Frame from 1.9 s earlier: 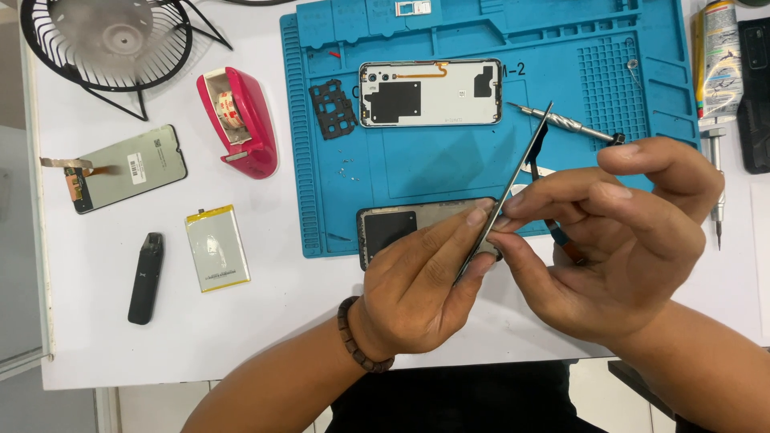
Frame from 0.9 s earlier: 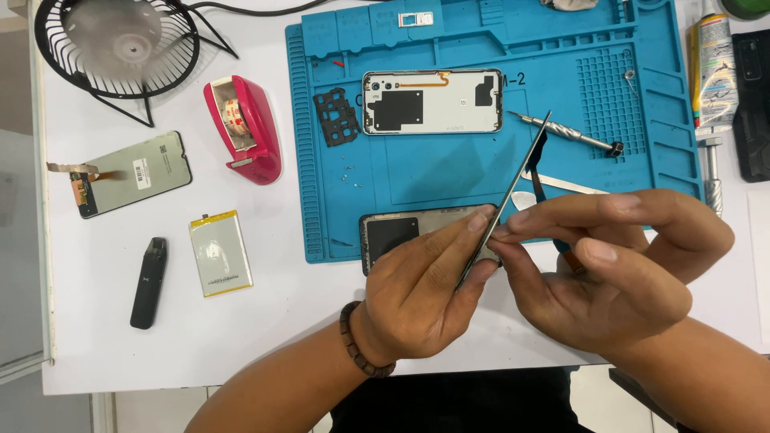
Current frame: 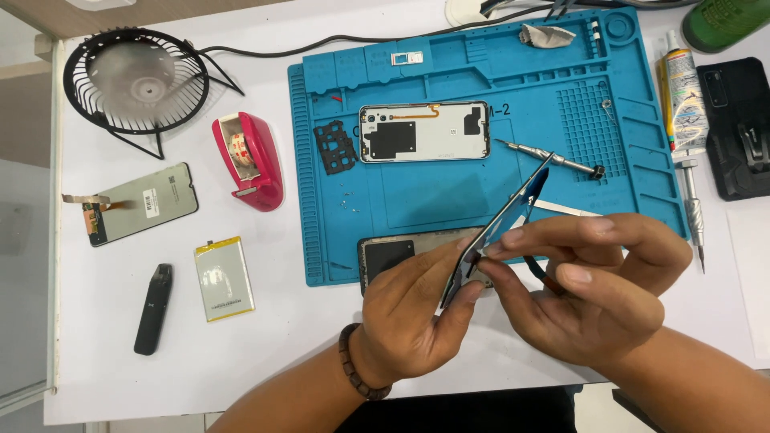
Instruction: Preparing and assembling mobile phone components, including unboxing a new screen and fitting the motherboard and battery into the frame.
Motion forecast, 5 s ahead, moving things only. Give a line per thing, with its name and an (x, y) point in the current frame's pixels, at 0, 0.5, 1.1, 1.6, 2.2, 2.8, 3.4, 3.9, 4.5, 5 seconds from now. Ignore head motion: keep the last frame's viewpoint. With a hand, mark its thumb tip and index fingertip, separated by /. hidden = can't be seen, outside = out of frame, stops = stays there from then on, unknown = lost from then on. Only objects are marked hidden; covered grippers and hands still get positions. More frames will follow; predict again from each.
new phone screen with blue backing: (502, 224) (489, 237) (476, 247) (480, 248) (486, 238) (482, 225) (451, 206) (434, 210) (446, 217) (446, 219)
small black tape strip: (473, 265) (471, 269) (466, 267) (470, 270) (472, 263) (461, 260) (608, 289) hidden hidden hidden
left hand: (477, 286)/(466, 246) (471, 293)/(468, 251) (461, 291)/(464, 246) (464, 291)/(468, 245) (467, 290)/(469, 247) (449, 269)/(461, 240) (411, 242)/(416, 221) (393, 227)/(389, 218) (403, 227)/(398, 207) (398, 236)/(403, 204)
right hand: (496, 257)/(569, 275) (493, 255)/(561, 285) (494, 249)/(537, 271) (500, 252)/(533, 273) (498, 256)/(532, 278) (480, 263)/(509, 285) (650, 289)/(728, 371) outside outside outside

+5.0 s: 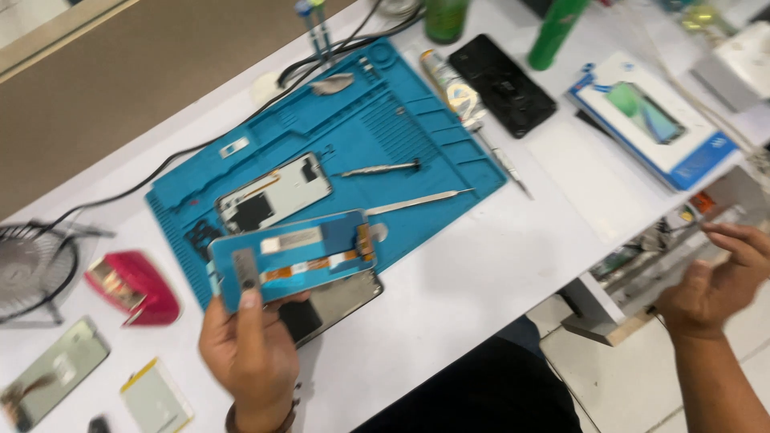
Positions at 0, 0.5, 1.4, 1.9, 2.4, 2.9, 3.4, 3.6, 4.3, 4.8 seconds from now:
new phone screen with blue backing: (295, 257) (309, 262) (353, 112) (362, 119) (344, 151) (339, 156) (348, 123) (333, 151) (311, 180) (315, 209)
black and grey phone mid-frame: (331, 306) (331, 306) (332, 294) (337, 290) (316, 293) (336, 282) (338, 245) (262, 249) (231, 249) (298, 245)
left hand: (253, 291)/(254, 263) (254, 293)/(254, 252) (324, 336)/(287, 257) (329, 336)/(311, 261) (310, 338)/(277, 238) (340, 327)/(298, 217) (326, 280)/(279, 203) (212, 276)/(190, 204) (180, 285)/(126, 215) (284, 273)/(212, 212)
right hand: (706, 260)/(713, 239) (560, 170)/(545, 144) (407, 115)/(340, 135) (411, 121)/(348, 148) (387, 160)/(335, 167) (381, 173)/(328, 167) (386, 151)/(337, 144) (367, 194)/(338, 154) (356, 223)/(324, 173) (343, 262)/(310, 194)

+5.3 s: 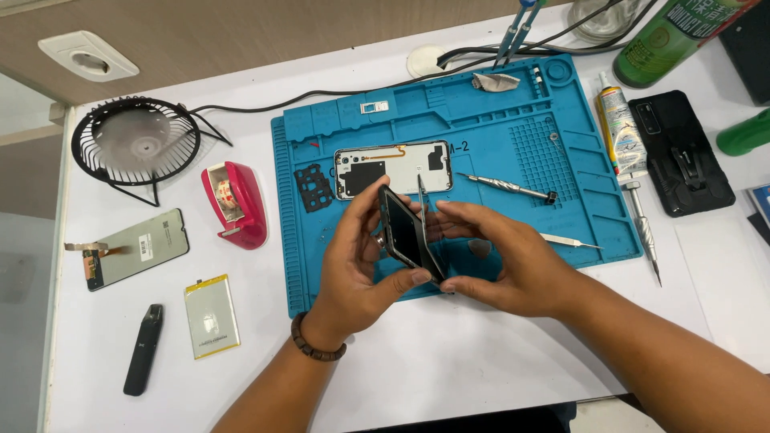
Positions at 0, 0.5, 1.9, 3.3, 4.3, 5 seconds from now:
new phone screen with blue backing: (427, 231) (430, 242) (419, 254) (402, 263) (394, 263) (392, 264)
left hand: (425, 275)/(385, 185) (432, 281)/(390, 189) (407, 279)/(378, 190) (370, 251)/(371, 212) (356, 244)/(364, 213) (347, 247)/(358, 214)
right hand: (447, 294)/(441, 207) (447, 303)/(437, 218) (443, 307)/(435, 229) (421, 302)/(421, 247) (415, 307)/(412, 246) (418, 299)/(413, 259)

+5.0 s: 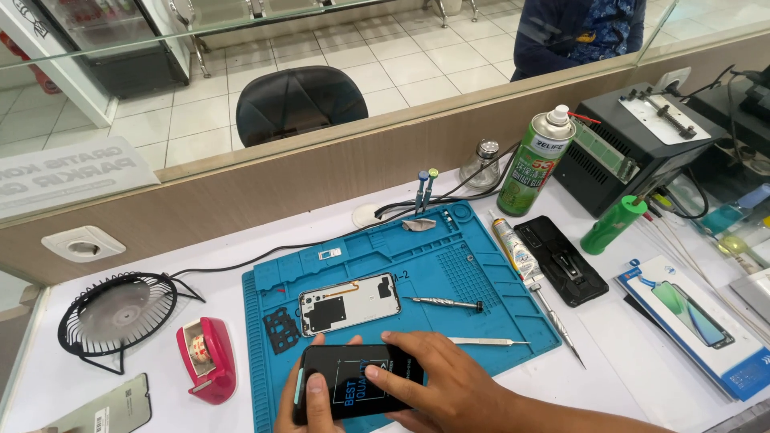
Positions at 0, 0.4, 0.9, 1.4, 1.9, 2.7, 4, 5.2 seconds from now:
right hand: (383, 412)/(372, 370) (386, 410)/(374, 372) (424, 393)/(429, 316) (692, 337)/(672, 291) (384, 428)/(375, 364) (394, 419)/(381, 372) (390, 414)/(381, 366) (393, 413)/(382, 366)

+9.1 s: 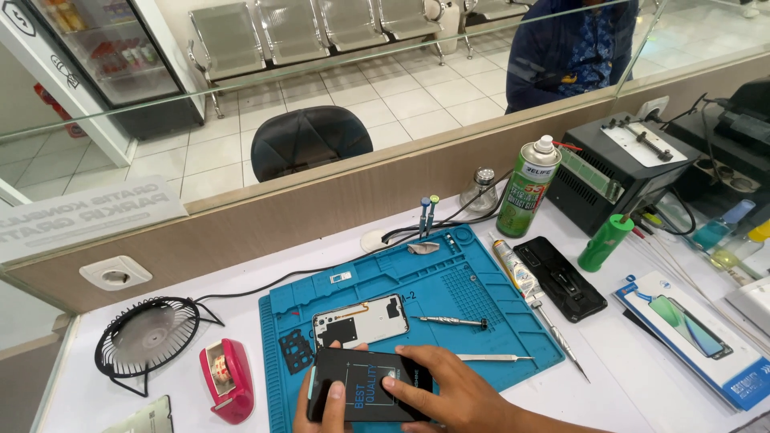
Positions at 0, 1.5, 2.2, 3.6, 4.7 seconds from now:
new phone screen with blue backing: (368, 385) hidden hidden (385, 381) (389, 385)
black and grey phone mid-frame: hidden (367, 407) (374, 385) (395, 383) (400, 385)
left hand: (340, 379)/(337, 348) (342, 368)/(390, 374) (392, 410)/(351, 356) (429, 422)/(381, 355) (427, 427)/(380, 353)
right hand: (402, 427)/(389, 378) (422, 399)/(383, 416) (427, 414)/(408, 403) (418, 399)/(403, 372) (425, 392)/(409, 371)

